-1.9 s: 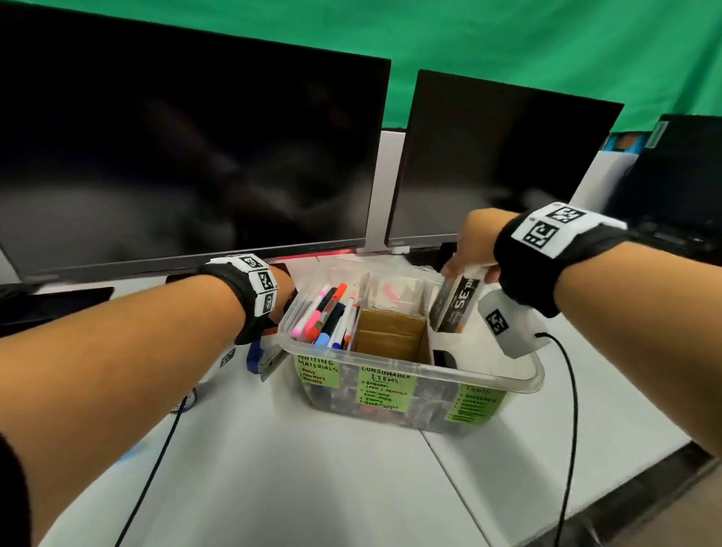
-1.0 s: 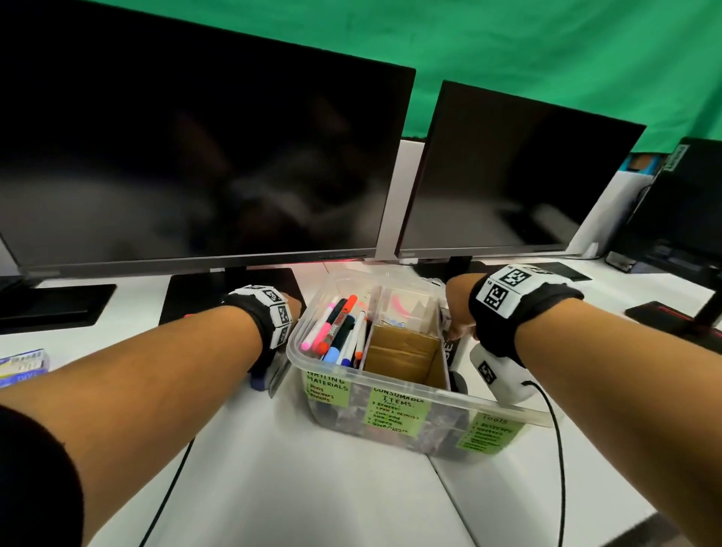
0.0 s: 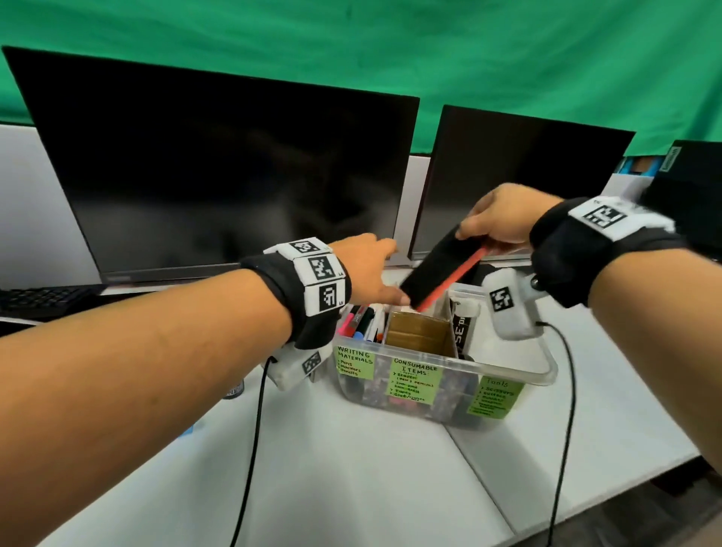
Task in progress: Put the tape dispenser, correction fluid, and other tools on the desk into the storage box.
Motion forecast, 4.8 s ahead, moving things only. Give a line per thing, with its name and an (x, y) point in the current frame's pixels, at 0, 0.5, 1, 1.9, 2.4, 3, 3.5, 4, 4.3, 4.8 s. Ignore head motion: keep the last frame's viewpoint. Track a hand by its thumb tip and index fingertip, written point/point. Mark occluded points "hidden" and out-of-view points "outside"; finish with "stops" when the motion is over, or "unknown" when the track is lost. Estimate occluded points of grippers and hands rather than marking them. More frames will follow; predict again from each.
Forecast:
black and red eraser: (444, 268) (493, 326) (481, 337) (496, 341) stops
blue stapler: (300, 360) (300, 360) (300, 360) (300, 360) (294, 352) (284, 338) (504, 324) (459, 349) (456, 340) (453, 344)
small blue and white staple box: (97, 359) (97, 359) (97, 359) (97, 359) (111, 360) (156, 293) (344, 328) (359, 336) (364, 334) (406, 312)
left hand: (410, 298)/(395, 251) (394, 333)/(371, 296) (388, 327)/(373, 291) (100, 347)/(117, 327) (100, 378)/(128, 335) (175, 293)/(169, 277) (362, 329)/(366, 306) (374, 340)/(378, 322) (380, 344)/(384, 313) (429, 343)/(407, 242)
right hand: (459, 233)/(466, 238) (500, 304)/(511, 298) (465, 315)/(481, 299) (268, 346)/(276, 339) (272, 390)/(273, 372) (255, 326)/(263, 305) (484, 320)/(484, 297) (469, 344)/(459, 344) (461, 346)/(454, 337) (414, 317)/(414, 322)

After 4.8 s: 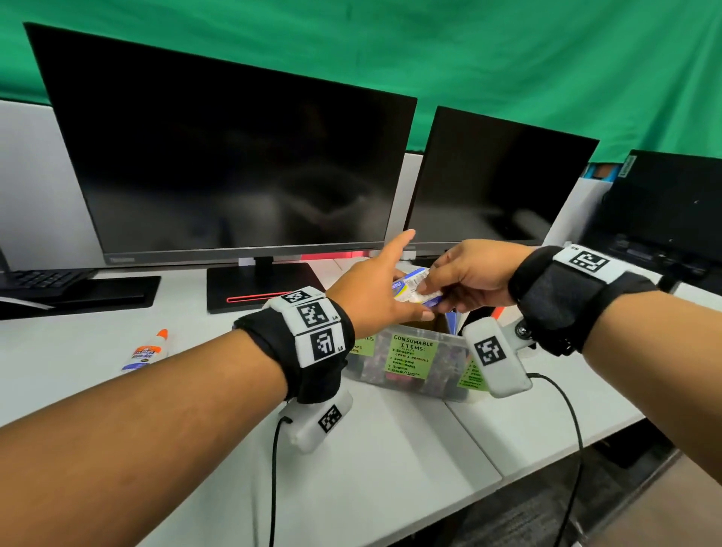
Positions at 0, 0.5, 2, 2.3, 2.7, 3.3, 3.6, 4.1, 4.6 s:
small blue and white staple box: (415, 288) (458, 289) (456, 312) stops
white glue bottle with orange tip: (147, 353) (147, 353) (142, 360) (160, 337) (194, 338) (354, 354) (439, 302) (497, 325) (487, 329)
purple ink bottle: hidden hidden (229, 351) (242, 363) (322, 404) (376, 410) (376, 410) (381, 418) (490, 317)
left hand: (435, 314)/(415, 227) (377, 326)/(387, 322) (160, 342)/(150, 323) (168, 358)/(165, 323) (205, 342)/(211, 314) (366, 358)/(380, 288) (395, 341)/(392, 329) (393, 390)/(402, 386) (490, 290)/(503, 286)
right hand: (421, 293)/(421, 297) (476, 282)/(459, 268) (233, 341)/(228, 320) (248, 345)/(251, 334) (322, 376)/(323, 359) (371, 317)/(376, 320) (449, 255)/(461, 267) (498, 308)/(511, 310) (514, 301)/(516, 306)

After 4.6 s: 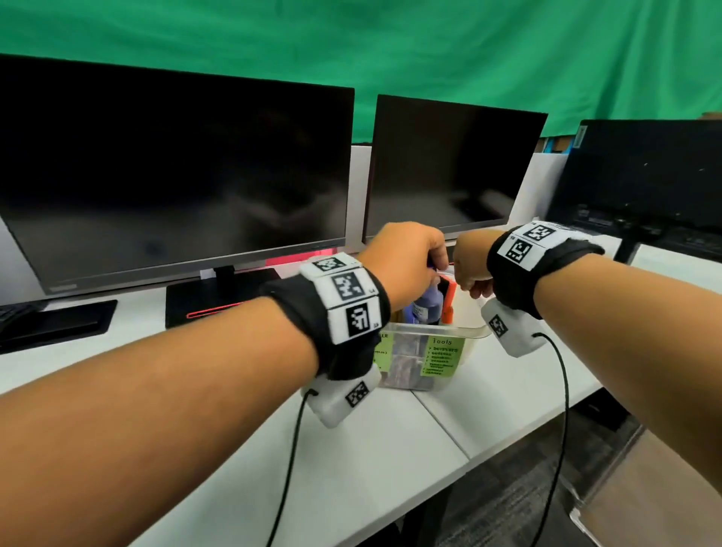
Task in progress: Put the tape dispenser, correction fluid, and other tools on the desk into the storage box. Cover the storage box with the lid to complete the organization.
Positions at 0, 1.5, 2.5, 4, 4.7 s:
clear storage box with green labels: (426, 338) (426, 338) (426, 338) (204, 361) (201, 350)
clear lid with pink handle: hidden hidden hidden (379, 292) (395, 290)
left hand: (433, 274)/(445, 268) (330, 279)/(342, 284) (97, 454)/(96, 418) (145, 365)/(133, 381) (174, 337)/(141, 365)
right hand: (467, 282)/(470, 288) (417, 277)/(435, 269) (151, 435)/(167, 413) (247, 289)/(250, 305) (405, 334)/(411, 319)

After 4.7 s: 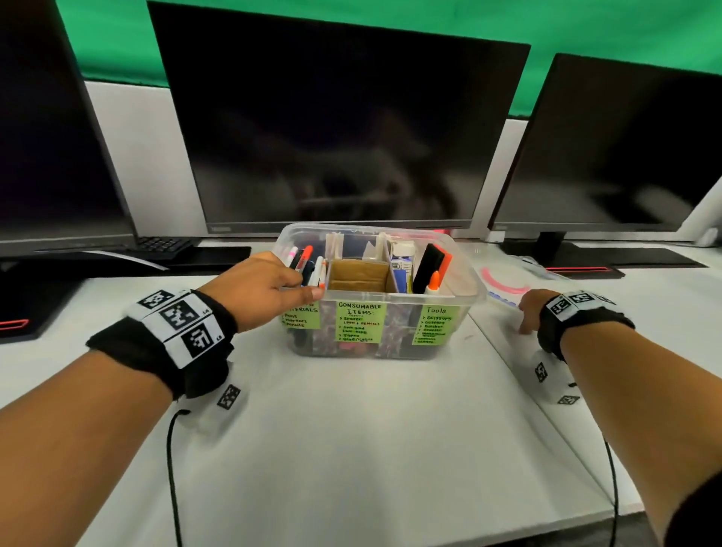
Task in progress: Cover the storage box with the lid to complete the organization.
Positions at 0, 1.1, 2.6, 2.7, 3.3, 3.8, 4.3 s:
clear storage box with green labels: (372, 295) (372, 295) (372, 295) (372, 295) (330, 344) (317, 343) (317, 343)
clear lid with pink handle: (513, 286) (431, 150) (347, 271) (347, 271) (328, 290) (317, 292) (322, 291)
left hand: (327, 292)/(285, 311) (299, 310)/(250, 317) (249, 245)/(236, 260) (249, 244)/(236, 245) (285, 264)/(291, 252) (302, 260)/(296, 238) (339, 281)/(333, 245)
right hand: (518, 336)/(524, 322) (553, 99)/(544, 104) (437, 268)/(442, 276) (438, 266)/(443, 266) (428, 277)/(426, 264) (310, 364)/(314, 289) (321, 369)/(315, 291)

